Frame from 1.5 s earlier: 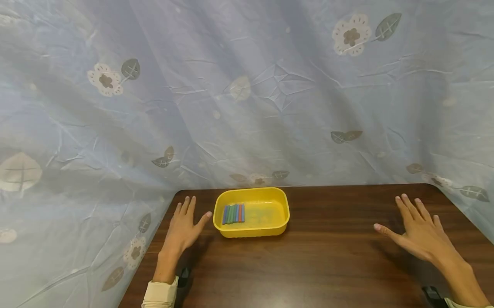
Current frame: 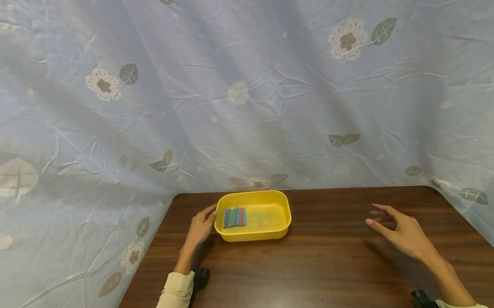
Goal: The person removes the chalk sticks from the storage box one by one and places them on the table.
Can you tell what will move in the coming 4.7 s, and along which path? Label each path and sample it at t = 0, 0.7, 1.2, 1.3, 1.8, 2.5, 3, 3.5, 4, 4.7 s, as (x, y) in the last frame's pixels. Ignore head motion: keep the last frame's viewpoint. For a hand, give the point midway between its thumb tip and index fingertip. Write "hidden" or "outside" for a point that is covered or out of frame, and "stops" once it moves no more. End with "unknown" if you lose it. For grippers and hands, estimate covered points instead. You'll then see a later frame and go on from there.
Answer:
yellow plastic storage box: (253, 216) (276, 218) (289, 219) (291, 220) (299, 222) stops
blue chalk stick: (245, 216) (245, 216) (245, 216) (245, 216) (245, 216) (245, 216) (245, 216) (245, 216) (245, 216) (269, 229)
left hand: (216, 207) (238, 207) (249, 208) (251, 209) (257, 209) stops
right hand: (369, 212) (361, 210) (349, 206) (344, 205) (321, 204) (302, 205) (292, 209) (285, 211) (284, 215) (283, 219)

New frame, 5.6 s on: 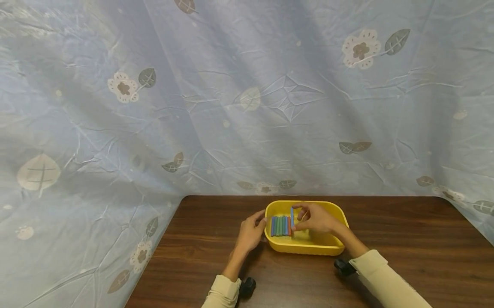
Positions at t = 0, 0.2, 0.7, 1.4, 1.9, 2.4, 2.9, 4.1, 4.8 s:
blue chalk stick: (293, 218) (293, 218) (291, 226) (283, 249) (282, 263) (282, 269) (283, 272) (283, 277) (283, 278)
right hand: (291, 217) (292, 216) (291, 225) (283, 245) (280, 260) (281, 266) (281, 270) (281, 277) (280, 269)

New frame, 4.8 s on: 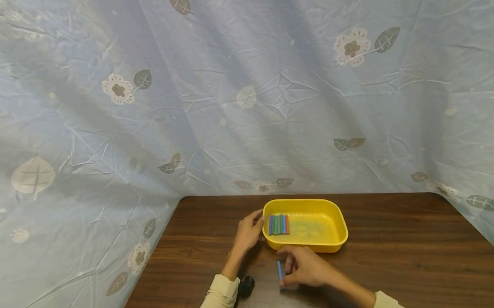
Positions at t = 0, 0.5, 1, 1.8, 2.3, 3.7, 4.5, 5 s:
right hand: (277, 266) (278, 251) (283, 234) (288, 218) (289, 212) (286, 221) (286, 221) (283, 216)

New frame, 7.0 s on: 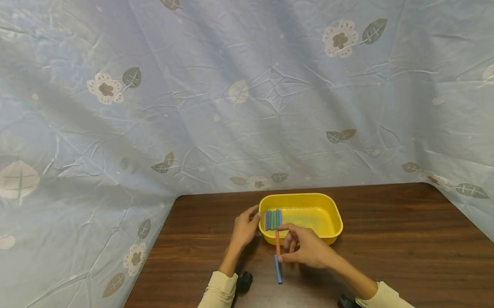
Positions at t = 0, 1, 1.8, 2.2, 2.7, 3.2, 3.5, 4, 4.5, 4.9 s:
red chalk stick: (278, 244) (282, 265) (283, 270) stops
right hand: (276, 242) (280, 263) (281, 268) (280, 269) (279, 270) (279, 269) (279, 265) (279, 251) (281, 235) (279, 227)

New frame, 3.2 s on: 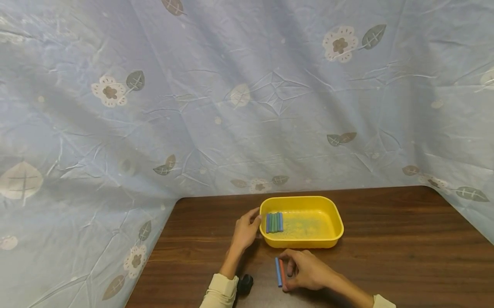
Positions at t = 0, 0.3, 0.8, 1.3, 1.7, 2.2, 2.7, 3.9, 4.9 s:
right hand: (280, 272) (280, 267) (280, 254) (281, 237) (280, 229) (282, 220) (284, 214) (281, 217) (281, 221)

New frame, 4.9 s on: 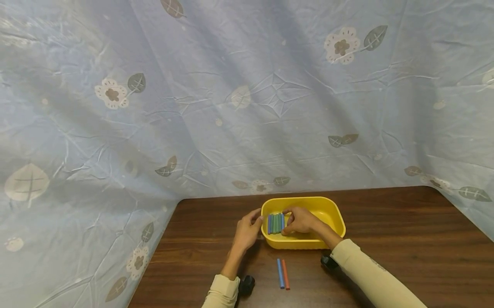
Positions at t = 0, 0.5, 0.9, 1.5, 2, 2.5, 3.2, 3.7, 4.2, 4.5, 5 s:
blue chalk stick: (283, 222) (283, 222) (283, 222) (283, 220) (283, 222) (286, 227) (285, 238) (286, 246) (286, 255) (288, 262) (289, 270)
right hand: (282, 222) (281, 222) (281, 222) (281, 220) (282, 221) (284, 226) (284, 236) (283, 243) (284, 253) (285, 260) (287, 268)

